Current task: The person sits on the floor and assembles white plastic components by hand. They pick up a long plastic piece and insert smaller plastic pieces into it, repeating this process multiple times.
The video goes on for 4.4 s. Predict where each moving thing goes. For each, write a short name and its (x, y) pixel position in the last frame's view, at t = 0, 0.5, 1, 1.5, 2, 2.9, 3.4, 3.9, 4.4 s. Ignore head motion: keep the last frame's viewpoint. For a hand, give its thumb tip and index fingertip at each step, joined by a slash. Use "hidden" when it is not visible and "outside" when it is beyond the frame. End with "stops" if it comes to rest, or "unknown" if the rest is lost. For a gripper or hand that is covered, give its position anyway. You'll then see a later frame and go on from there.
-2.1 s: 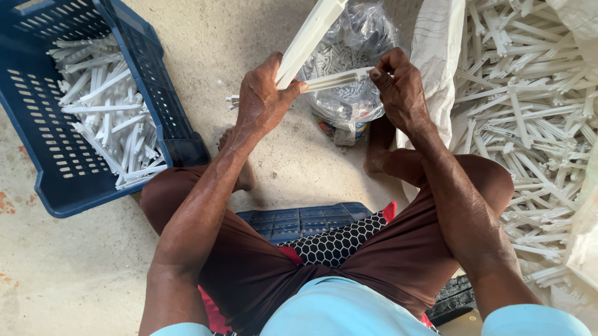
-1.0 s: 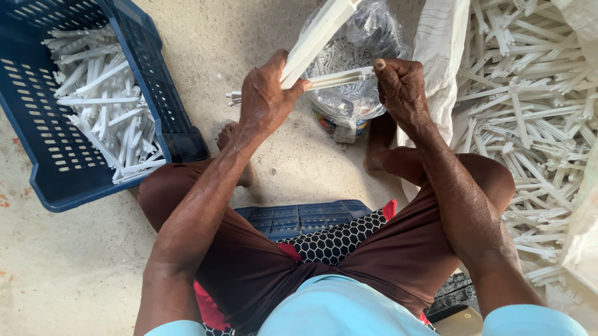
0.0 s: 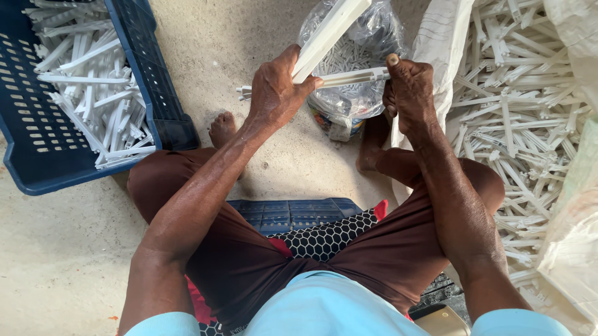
long white plastic piece: (318, 82) (316, 73) outside hidden hidden hidden hidden hidden hidden
long white plastic piece: (332, 33) (336, 28) (141, 17) (235, 42) (313, 48) (326, 27) (306, 90) (314, 70) (317, 79)
long white plastic piece: (324, 29) (327, 24) (280, 7) outside (308, 0) (272, 9) (336, 42) (313, 11) (318, 22)
handful of small white plastic pins: hidden hidden (429, 107) (412, 101) (410, 91) hidden hidden hidden hidden
left hand: (320, 80)/(306, 66) (320, 72)/(303, 56) outside (223, 41)/(225, 43) (312, 64)/(303, 55) (287, 41)/(287, 32) (315, 96)/(303, 85) (307, 70)/(302, 70) (312, 79)/(306, 78)
right hand: (393, 57)/(391, 86) (398, 53)/(400, 81) (427, 75)/(422, 78) (413, 77)/(405, 74) (412, 61)/(405, 62) (348, 91)/(345, 92) (364, 87)/(360, 71) (399, 65)/(390, 66) (412, 57)/(410, 54)

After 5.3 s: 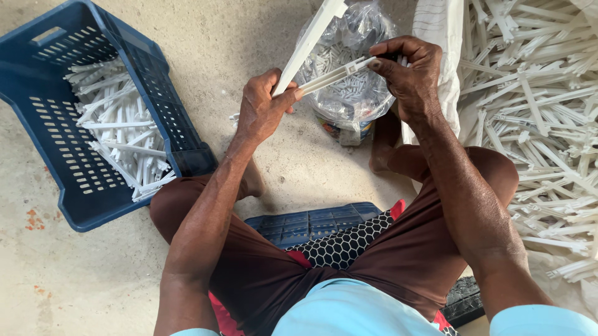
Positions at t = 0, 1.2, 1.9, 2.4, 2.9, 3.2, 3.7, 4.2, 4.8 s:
right hand: (370, 61)/(374, 54) (373, 54)/(375, 64) (374, 59)/(376, 75) (375, 61)/(376, 71) (373, 67)/(375, 74) (377, 57)/(375, 79) (374, 61)/(371, 83) stops

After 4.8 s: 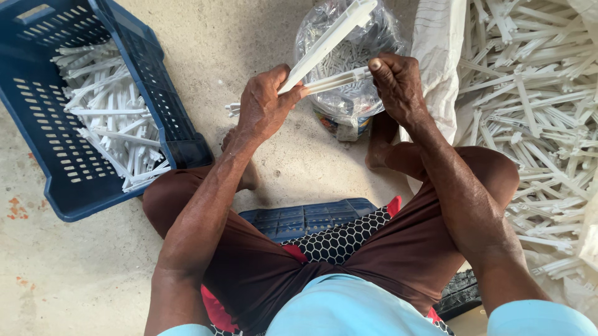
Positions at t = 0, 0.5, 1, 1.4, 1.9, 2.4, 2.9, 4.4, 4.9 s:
long white plastic piece: (305, 90) (305, 88) (304, 85) (304, 84) (305, 86) (303, 85) (198, 40) hidden hidden
long white plastic piece: (326, 43) (329, 43) (323, 40) (326, 39) (333, 42) (329, 41) (181, 25) (308, 81) (310, 79)
small white plastic pin: hidden hidden hidden hidden hidden hidden hidden (404, 47) (418, 48)
left hand: (307, 89)/(300, 87) (308, 86)/(297, 88) (306, 84)/(297, 84) (308, 83)/(295, 86) (310, 85)/(297, 87) (308, 83)/(295, 86) (198, 37)/(190, 39) (310, 86)/(310, 84) (312, 84)/(309, 88)
right hand: (377, 61)/(375, 81) (373, 62)/(376, 78) (372, 61)/(380, 73) (379, 55)/(379, 72) (375, 54)/(376, 77) (374, 59)/(380, 70) (395, 67)/(396, 67) (399, 48)/(400, 45) (398, 52)/(399, 46)

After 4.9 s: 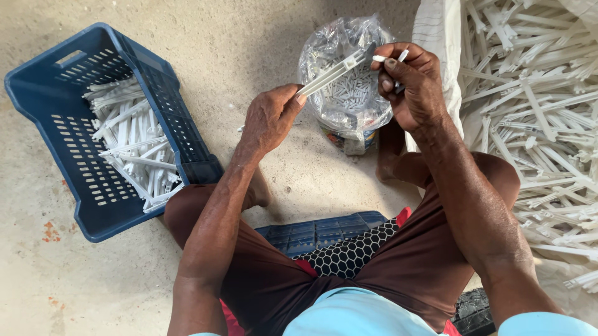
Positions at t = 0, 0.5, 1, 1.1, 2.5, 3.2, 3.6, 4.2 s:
long white plastic piece: (304, 91) (311, 96) (309, 98) (310, 99) (308, 103) (277, 111) stops
small white plastic pin: (379, 59) (369, 68) (366, 72) (367, 74) hidden hidden hidden hidden
small white plastic pin: (403, 56) (396, 59) (386, 61) (388, 60) hidden hidden hidden hidden
left hand: (305, 96)/(303, 100) (311, 101)/(302, 114) (310, 103)/(304, 110) (310, 104)/(304, 110) (311, 106)/(310, 106) (317, 107)/(308, 108) stops
right hand: (384, 61)/(384, 55) (376, 62)/(379, 62) (374, 65)/(380, 68) (373, 64)/(379, 71) (366, 69)/(373, 78) (351, 76)/(348, 98) (339, 85)/(346, 88) (348, 79)/(352, 94)

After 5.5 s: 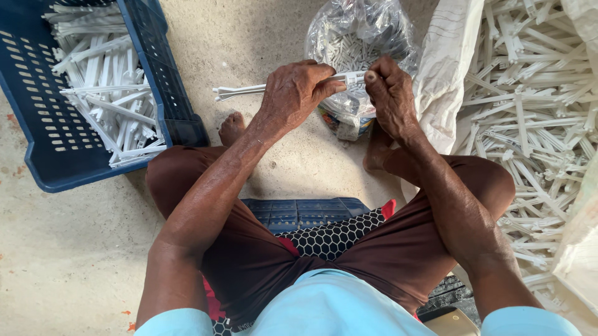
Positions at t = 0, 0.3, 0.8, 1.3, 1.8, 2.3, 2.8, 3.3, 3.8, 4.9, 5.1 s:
long white plastic piece: (292, 85) (290, 87) (293, 87) (292, 89) (289, 88) (289, 89) (288, 88) (285, 85) (288, 85) (258, 72) (128, 22)
handful of small white plastic pins: hidden hidden hidden hidden hidden hidden hidden hidden hidden (402, 96) (397, 107)
left hand: (343, 90)/(325, 89) (342, 91)/(324, 91) (340, 93)/(326, 90) (340, 95)/(330, 89) (339, 94)/(327, 90) (339, 94)/(326, 90) (337, 92)/(324, 90) (338, 94)/(328, 83) (339, 91)/(326, 89) (293, 73)/(281, 57) (164, 30)/(149, 6)
right hand: (369, 71)/(371, 85) (376, 66)/(372, 88) (376, 65)/(376, 86) (372, 65)/(375, 88) (366, 69)/(371, 93) (363, 72)/(371, 93) (365, 73)/(373, 83) (366, 72)/(372, 98) (365, 72)/(373, 82) (396, 68)/(390, 79) (391, 84)/(390, 90)

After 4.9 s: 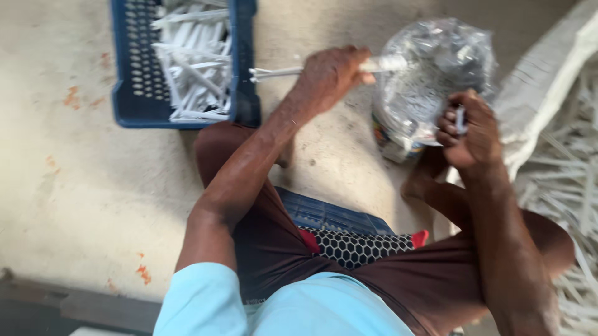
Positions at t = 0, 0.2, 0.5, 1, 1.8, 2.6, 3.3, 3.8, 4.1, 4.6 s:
long white plastic piece: (329, 68) (233, 0) hidden hidden hidden hidden hidden hidden hidden hidden
long white plastic piece: hidden hidden hidden (555, 225) (546, 234) (405, 111) (374, 117) (371, 97) (378, 64) (386, 79)
long white plastic piece: hidden hidden hidden hidden (553, 248) (401, 155) (389, 121) (388, 112) (378, 96) (375, 92)
handful of small white plastic pins: (461, 119) (453, 129) hidden hidden hidden hidden hidden hidden (432, 137) hidden
left hand: (361, 76)/(354, 60) (258, 15)/outside (292, 43)/(284, 6) (349, 48)/(343, 24) (379, 59)/(376, 41) (396, 94)/(415, 112) (399, 97)/(404, 106) (397, 107)/(385, 103) (398, 91)/(394, 71) (396, 85)/(391, 81)
right hand: (462, 91)/(453, 101) (454, 105)/(450, 111) (541, 85)/(511, 111) (550, 224)/(559, 235) (538, 232)/(541, 237) (383, 139)/(397, 117) (426, 105)/(426, 85) (376, 146)/(362, 151) (431, 125)/(422, 117) (479, 104)/(475, 106)

